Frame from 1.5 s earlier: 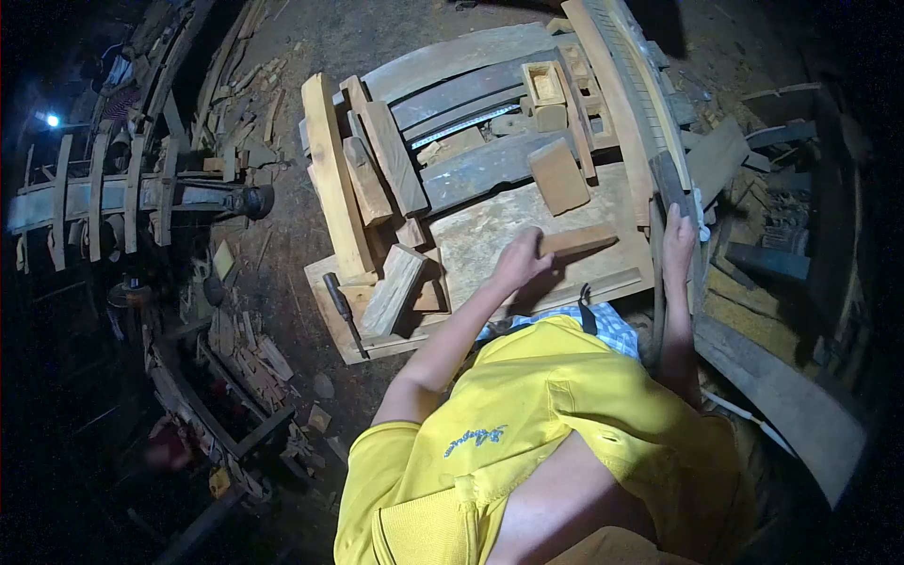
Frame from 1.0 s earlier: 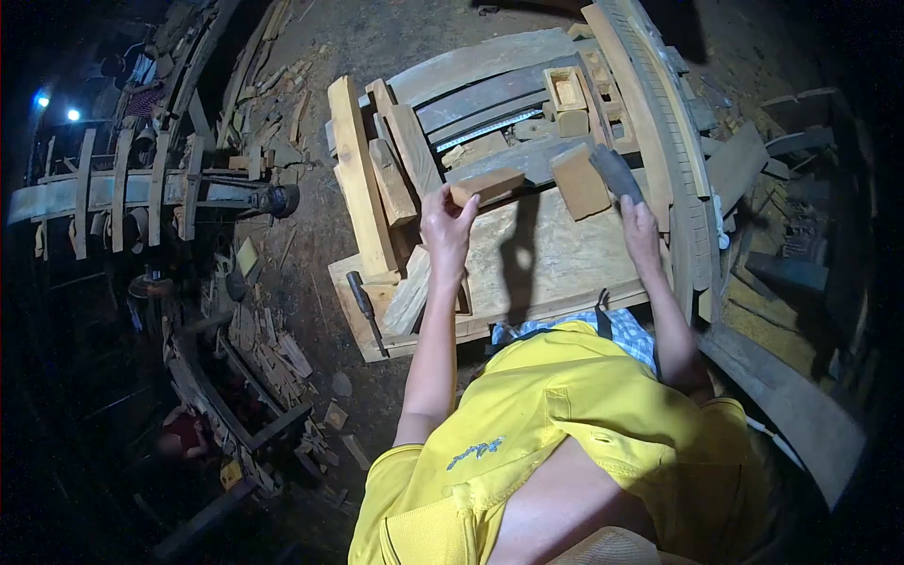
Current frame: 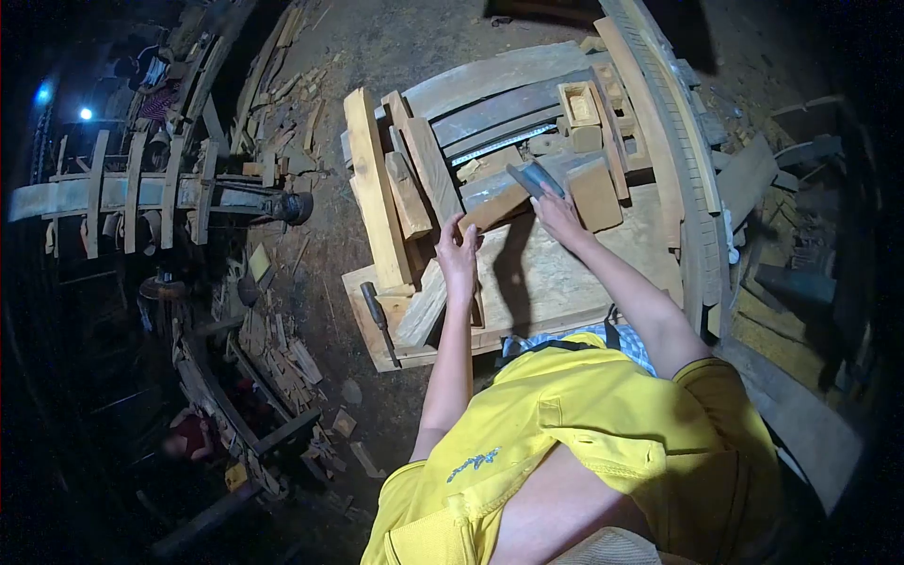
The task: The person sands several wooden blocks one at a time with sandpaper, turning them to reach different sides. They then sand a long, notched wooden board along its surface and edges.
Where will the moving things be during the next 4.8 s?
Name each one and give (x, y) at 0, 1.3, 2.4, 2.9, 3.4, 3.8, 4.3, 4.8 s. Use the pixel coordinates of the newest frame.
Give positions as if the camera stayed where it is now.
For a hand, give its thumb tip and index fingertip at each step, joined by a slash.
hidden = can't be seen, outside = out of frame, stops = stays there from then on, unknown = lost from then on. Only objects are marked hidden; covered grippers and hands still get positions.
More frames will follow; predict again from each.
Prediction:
dark sandpaper block: (537, 181) (494, 197) (513, 196) (529, 187) (527, 204) (542, 207) (546, 216) (651, 194)
narrow brown wooden block: (496, 208) (480, 221) (486, 228) (488, 229) (490, 237) (481, 263) (418, 291) (422, 294)
left hand: (476, 228)/(462, 218) (477, 240)/(453, 221) (475, 257)/(462, 242) (474, 254)/(452, 234) (481, 265)/(460, 243) (446, 296)/(448, 293) (402, 332)/(409, 322) (521, 258)/(522, 255)
right hand: (534, 203)/(537, 195) (505, 227)/(520, 232) (519, 224)/(530, 224) (531, 208)/(539, 212) (532, 224)/(542, 227) (549, 227)/(557, 233) (558, 231)/(571, 241) (656, 213)/(657, 225)

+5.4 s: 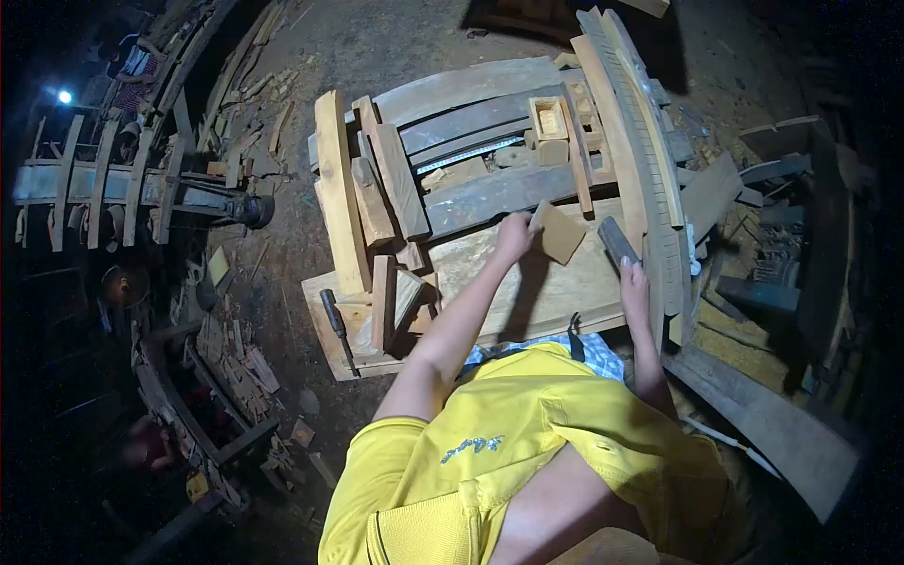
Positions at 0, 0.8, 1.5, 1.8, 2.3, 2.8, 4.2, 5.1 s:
dark sandpaper block: (617, 243) (474, 209) (527, 159) (503, 199) (503, 197) (486, 189) (517, 201) (511, 174)
wide wooden block: (558, 233) (499, 192) (490, 197) (497, 187) (491, 187) (485, 197) (480, 217) (477, 205)
left hand: (541, 226)/(531, 224) (468, 224)/(477, 222) (472, 218)/(481, 218) (473, 203)/(478, 199) (471, 202)/(473, 199) (471, 211)/(472, 194) (473, 227)/(450, 217) (477, 222)/(470, 208)
right hand: (625, 259)/(625, 270) (490, 229)/(487, 226) (527, 181)/(528, 181) (512, 224)/(499, 208) (515, 220)/(509, 215) (503, 214)/(507, 217) (522, 227)/(522, 227) (520, 206)/(524, 207)

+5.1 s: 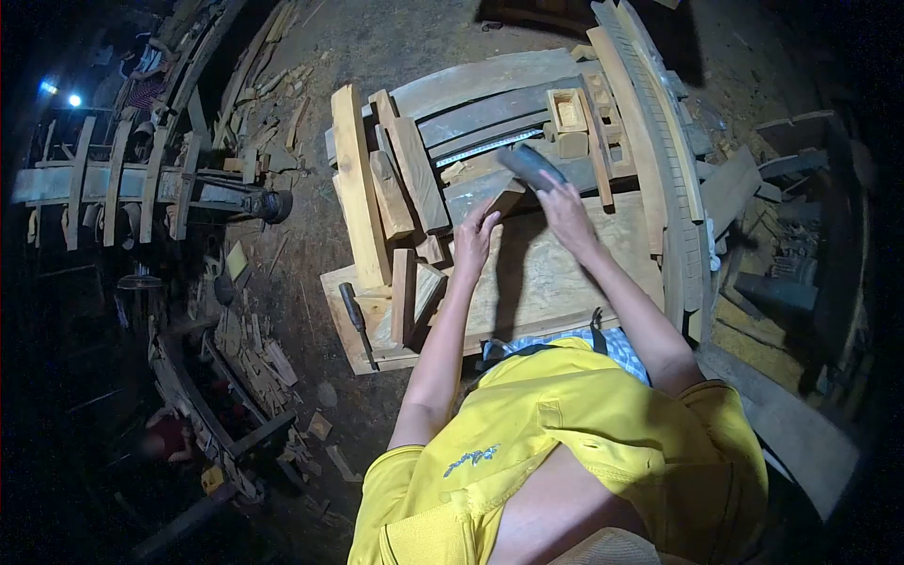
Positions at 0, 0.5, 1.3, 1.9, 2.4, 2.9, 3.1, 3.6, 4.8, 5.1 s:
dark sandpaper block: (531, 167) (503, 173) (571, 206) (535, 234) (573, 247) (631, 231) (647, 219) (750, 263) (629, 182) (480, 226)
wide wooden block: (497, 198) (488, 205) (446, 298) (432, 295) (428, 288) (431, 287) (431, 298) stops
long notched wooden board: (638, 133) (638, 133) (638, 133) (638, 133) (638, 133) (638, 133) (638, 133) (637, 129) (414, 311) (384, 333)
left hand: (497, 214)/(491, 201) (487, 220)/(483, 206) (429, 329)/(440, 314) (411, 326)/(432, 314) (429, 315)/(444, 300) (420, 327)/(445, 302) (442, 295)/(473, 280) (657, 234)/(656, 244) (324, 406)/(324, 387) (323, 417)/(323, 386)
right hand: (541, 198)/(544, 200) (518, 198)/(524, 198) (585, 221)/(586, 224) (550, 248)/(552, 246) (589, 266)/(596, 276) (646, 245)/(649, 253) (662, 237)/(664, 246) (754, 284)/(746, 294) (646, 206)/(648, 216) (501, 264)/(509, 270)

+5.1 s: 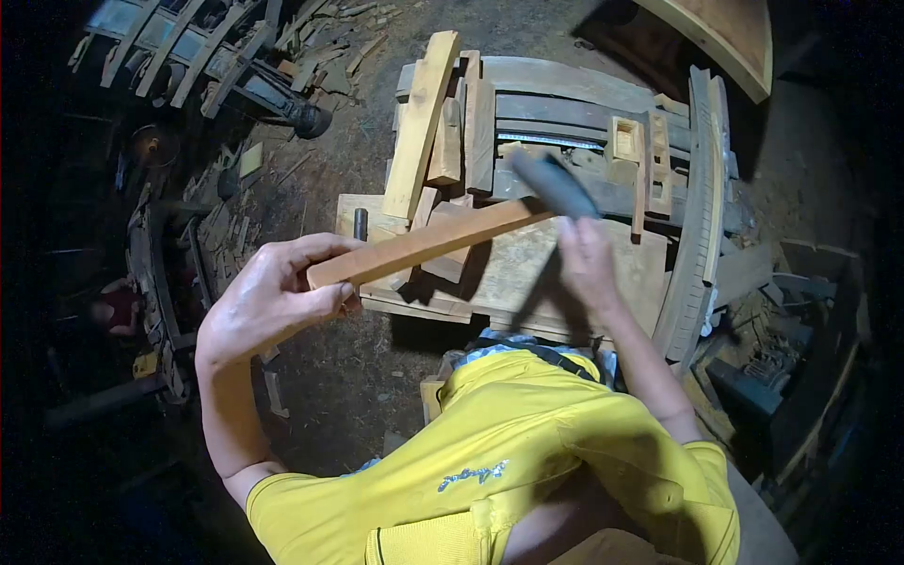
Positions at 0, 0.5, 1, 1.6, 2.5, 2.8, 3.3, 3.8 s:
dark sandpaper block: (555, 185) (502, 205) (596, 186) (472, 210) (600, 200) (496, 166) (526, 164) (586, 172)
long notched wooden board: (438, 237) (478, 236) (460, 226) (472, 222) (440, 189) (467, 197) (487, 190) (442, 180)
left hand: (355, 287)/(361, 261) (352, 297)/(361, 259) (314, 243)/(328, 216) (352, 269)/(326, 219) (310, 202)/(320, 199) (327, 230)/(352, 213) (334, 222)/(350, 223) (263, 239)/(299, 202)
right hand: (562, 225)/(562, 235) (511, 243)/(506, 228) (591, 202)/(592, 211) (492, 264)/(471, 237) (592, 215)/(593, 225) (513, 213)/(508, 212) (536, 198)/(535, 193) (583, 186)/(583, 196)

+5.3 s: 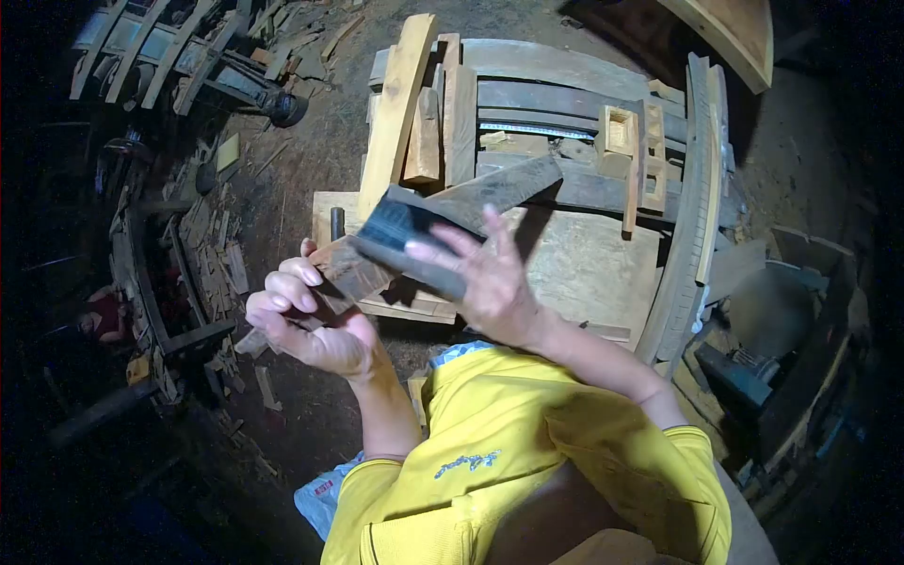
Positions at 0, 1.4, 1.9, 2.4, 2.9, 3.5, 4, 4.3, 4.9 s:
dark sandpaper block: (417, 243) (534, 89) (613, 100) (666, 283) (698, 314) (666, 274) (545, 208) (608, 187) (588, 188)
long notched wooden board: (431, 226) (528, 162) (530, 145) (503, 150) stops
thin reddish wooden strip: (634, 175) (634, 175) (634, 175) (634, 175) (646, 172) (598, 202) (575, 198) (563, 202) (542, 204)
left hand: (247, 321)/(286, 311) (477, 395)/(478, 274) (528, 205)/(514, 172) (511, 213)/(498, 179) (642, 215)/(638, 229) (545, 222)/(545, 228) (507, 212)/(519, 229) (502, 212)/(507, 219) (502, 226)/(496, 211)
right hand: (460, 273)/(438, 266) (557, 105)/(533, 98) (627, 115)/(613, 113) (669, 300)/(660, 297) (687, 333)/(681, 341) (658, 294)/(652, 304) (552, 241)/(542, 218) (603, 207)/(602, 201) (590, 215)/(591, 214)

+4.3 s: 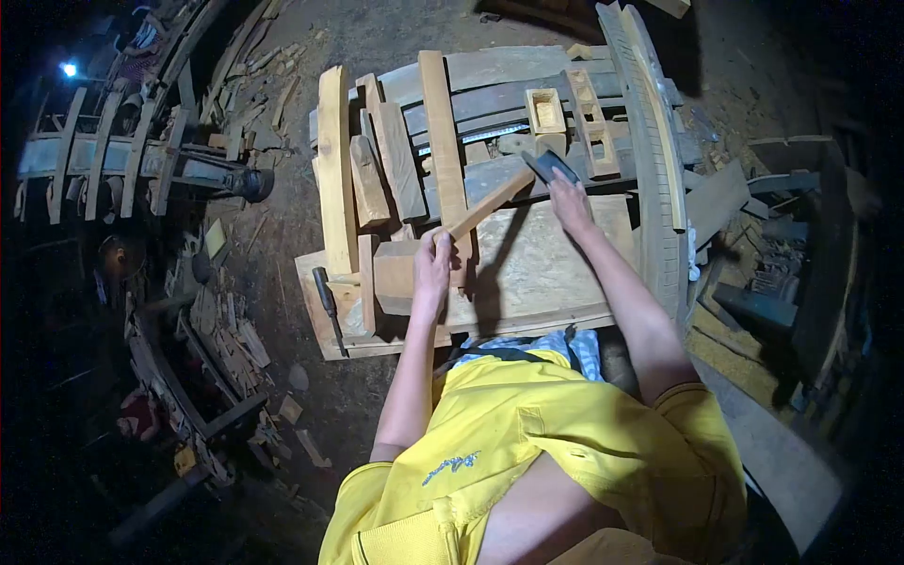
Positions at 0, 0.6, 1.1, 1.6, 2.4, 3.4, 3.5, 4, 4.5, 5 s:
dark sandpaper block: (551, 169) (529, 178) (489, 211) (575, 186) (604, 262) (608, 273) (603, 267) (603, 264) (464, 276) (439, 287)
thin reddish wooden strip: (490, 205) (473, 213) (485, 220) (398, 189) (423, 168) stops
long pale wooden stick: (668, 124) (668, 124) (668, 124) (668, 124) (668, 124) (612, 124) (569, 143) (406, 266) (422, 287) (438, 285)
left hand: (442, 233)/(451, 236) (444, 246)/(437, 233) (449, 259)/(441, 241) (397, 245)/(384, 240) (648, 208)/(637, 206) (588, 165)/(586, 176) (521, 184)/(517, 182) (360, 285)/(353, 274) (409, 311)/(393, 288) (399, 323)/(390, 301)
right hand: (552, 191)/(550, 185) (539, 203)/(541, 202) (507, 241)/(494, 223) (578, 210)/(583, 217) (584, 274)/(592, 256) (593, 273)/(593, 259) (598, 272)/(599, 282) (599, 271)/(605, 287) (468, 321)/(460, 277) (450, 325)/(434, 307)

